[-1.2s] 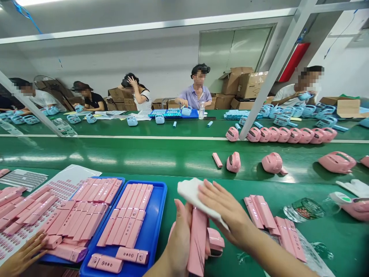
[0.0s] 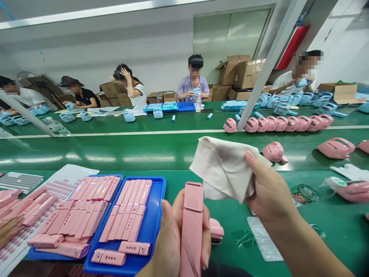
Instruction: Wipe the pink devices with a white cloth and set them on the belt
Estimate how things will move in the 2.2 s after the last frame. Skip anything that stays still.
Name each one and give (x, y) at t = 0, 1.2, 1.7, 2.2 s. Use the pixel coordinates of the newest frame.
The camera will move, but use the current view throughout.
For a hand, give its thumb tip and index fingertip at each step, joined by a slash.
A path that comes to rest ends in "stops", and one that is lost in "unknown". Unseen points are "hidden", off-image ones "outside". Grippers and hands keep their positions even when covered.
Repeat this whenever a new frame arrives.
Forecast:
white cloth: (225, 168) (209, 212) (225, 179) (212, 203)
pink stick-shaped devices: (192, 229) hidden (209, 242) (203, 246)
right hand: (241, 157)/(230, 152) (214, 221)/(197, 212) (242, 154)/(232, 162) (217, 211)/(206, 196)

